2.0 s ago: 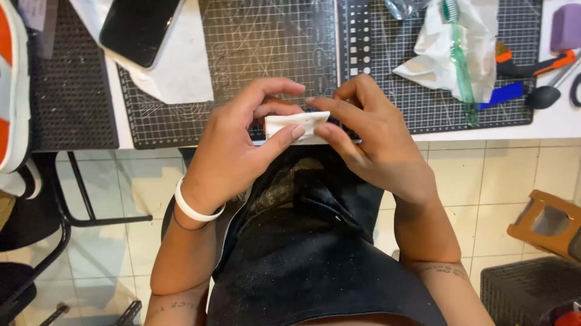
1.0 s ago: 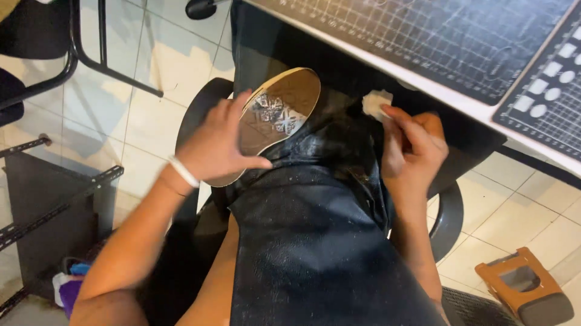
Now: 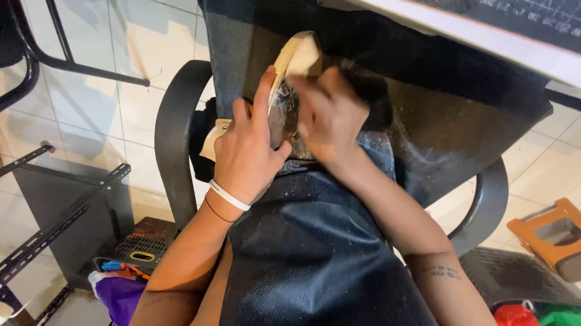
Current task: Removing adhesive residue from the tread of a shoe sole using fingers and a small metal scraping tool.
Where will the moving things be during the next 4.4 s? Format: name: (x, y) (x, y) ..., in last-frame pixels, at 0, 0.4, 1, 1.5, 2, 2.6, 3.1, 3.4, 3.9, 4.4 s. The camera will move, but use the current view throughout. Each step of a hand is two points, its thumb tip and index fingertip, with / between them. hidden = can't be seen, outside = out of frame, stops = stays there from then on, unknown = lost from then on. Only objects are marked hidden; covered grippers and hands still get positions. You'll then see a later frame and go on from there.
folded white wiping pad: (303, 56) (302, 54) (295, 68) (296, 81) (287, 86) (295, 69) (296, 77) (298, 83) (304, 74) (304, 69)
right hand: (321, 92)/(293, 77) (312, 80)/(294, 69) (310, 96)/(288, 87) (313, 113)/(291, 98) (304, 106)/(282, 103) (305, 95)/(288, 88) (311, 100)/(290, 93) (310, 104)/(291, 100) (315, 99)/(296, 92) (318, 94)/(295, 83)

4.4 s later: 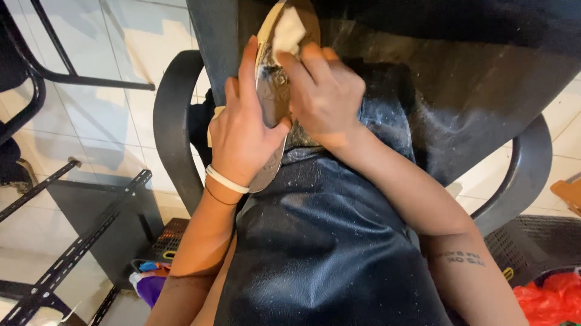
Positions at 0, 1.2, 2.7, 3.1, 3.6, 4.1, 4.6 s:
folded white wiping pad: (289, 33) (328, 27) (298, 58) hidden hidden hidden hidden
sneaker with brown patterned sole: (275, 96) (269, 99) (268, 113) (265, 125) (251, 115) (254, 114) (258, 114)
thin metal scraping tool: hidden hidden hidden hidden (330, 97) (263, 85) (262, 87)
left hand: (287, 118)/(251, 43) (283, 125)/(238, 45) (279, 125)/(241, 65) (277, 132)/(238, 61) (263, 129)/(227, 63) (269, 130)/(233, 66) (272, 130)/(234, 67)
right hand: (308, 60)/(282, 51) (338, 50)/(333, 40) (318, 84)/(298, 78) unknown

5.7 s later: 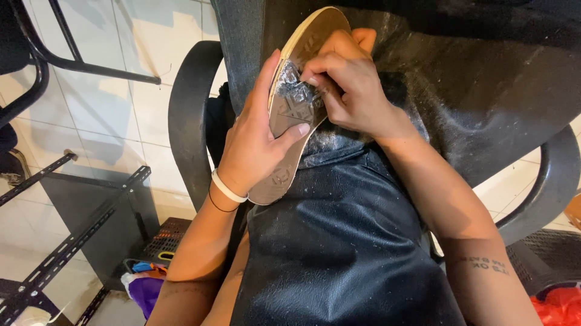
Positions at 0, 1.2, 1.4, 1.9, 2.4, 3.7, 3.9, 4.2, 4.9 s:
sneaker with brown patterned sole: (293, 109) (290, 111) (289, 111) (285, 114) (282, 121) (296, 118) (298, 115) (301, 120) (306, 106)
thin metal scraping tool: (303, 81) (300, 82) (301, 82) (304, 81) (285, 112) hidden hidden outside (368, 77)
left hand: (307, 124)/(275, 57) (305, 127)/(275, 55) (303, 128)/(274, 54) (300, 133)/(272, 56) (302, 136)/(272, 60) (305, 133)/(281, 55) (305, 130)/(279, 51) (310, 134)/(284, 55) (310, 124)/(292, 46)
right hand: (311, 70)/(305, 79) (308, 73)/(300, 82) (301, 88)/(297, 73) (299, 83)/(298, 60) (305, 84)/(291, 90) (478, 176)/(475, 203) (483, 152)/(475, 178) outside (383, 73)/(380, 72)

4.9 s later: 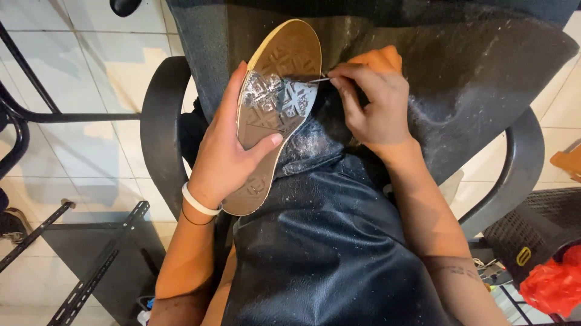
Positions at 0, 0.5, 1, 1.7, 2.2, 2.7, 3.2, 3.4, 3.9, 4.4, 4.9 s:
sneaker with brown patterned sole: (270, 118) (275, 116) (281, 117) (282, 119) (281, 119) (280, 120) (281, 119) (282, 120) (281, 120) (273, 121) (271, 120)
thin metal scraping tool: (322, 80) (319, 79) (320, 79) (322, 79) (321, 80) (321, 82) (322, 82) (323, 85) (321, 90) (295, 86) (289, 85)
left hand: (277, 134)/(243, 65) (284, 134)/(250, 65) (290, 133)/(255, 66) (292, 134)/(257, 67) (288, 134)/(255, 67) (289, 135)/(255, 67) (289, 136)/(255, 68) (290, 135)/(257, 68) (290, 137)/(256, 68) (283, 139)/(249, 71) (281, 139)/(248, 71)
right hand: (336, 74)/(333, 73) (331, 75)/(324, 76) (342, 76)/(331, 78) (345, 75)/(333, 81) (341, 74)/(331, 80) (344, 79)/(332, 81) (344, 78)/(332, 81) (349, 85)/(334, 85) (344, 86)/(330, 89) (305, 81)/(297, 84) (298, 77)/(289, 83)

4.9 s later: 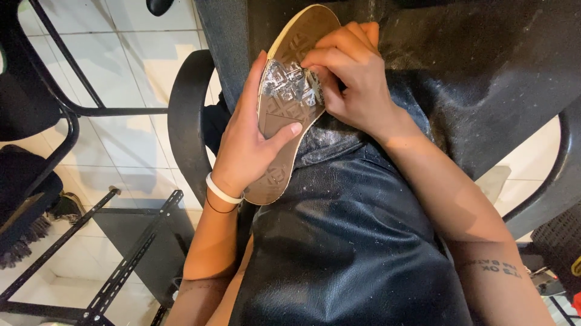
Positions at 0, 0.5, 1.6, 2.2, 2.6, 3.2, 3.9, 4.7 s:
sneaker with brown patterned sole: (286, 106) (286, 104) (287, 106) (285, 106) (286, 108) (300, 115) (290, 110) (291, 109)
thin metal scraping tool: (303, 68) (305, 67) (301, 71) (300, 70) (300, 62) (329, 39) (322, 67) (320, 72)
left hand: (296, 126)/(262, 56) (297, 123)/(261, 55) (299, 124)/(263, 58) (299, 124)/(264, 56) (298, 127)/(261, 58) (300, 66)/(290, 71) (243, 73)/(263, 62) (271, 85)/(254, 51)
right hand: (313, 60)/(304, 66) (326, 58)/(306, 65) (312, 64)/(299, 67) (324, 68)/(301, 69) (313, 57)/(307, 58) (338, 40)/(339, 35) (336, 61)/(334, 63) (336, 64)/(334, 68)

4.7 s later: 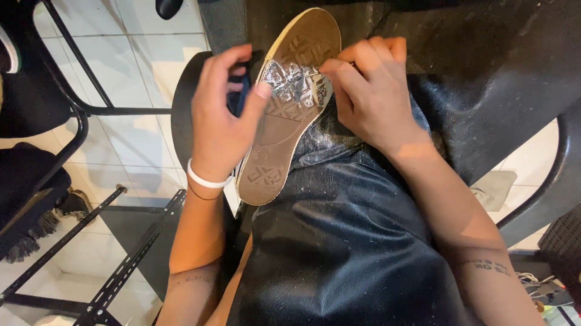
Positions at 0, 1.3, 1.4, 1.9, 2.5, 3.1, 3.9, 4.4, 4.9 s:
thin metal scraping tool: (314, 72) (320, 74) (320, 74) (321, 73) (315, 75) (313, 76) (316, 93) (305, 90) (321, 125)
left hand: (265, 84)/(250, 52) (297, 114)/(274, 60) (298, 114)/(274, 59) (294, 115)/(269, 58) (292, 114)/(268, 59) (296, 112)/(272, 60) (294, 114)/(270, 60) (291, 117)/(269, 61) (290, 112)/(269, 56)
right hand: (329, 65)/(328, 68) (323, 67)/(321, 71) (324, 68)/(322, 72) (324, 64)/(326, 70) (332, 63)/(319, 70) (321, 70)/(317, 73) (305, 89)/(304, 77) (322, 81)/(311, 86) (326, 118)/(326, 125)

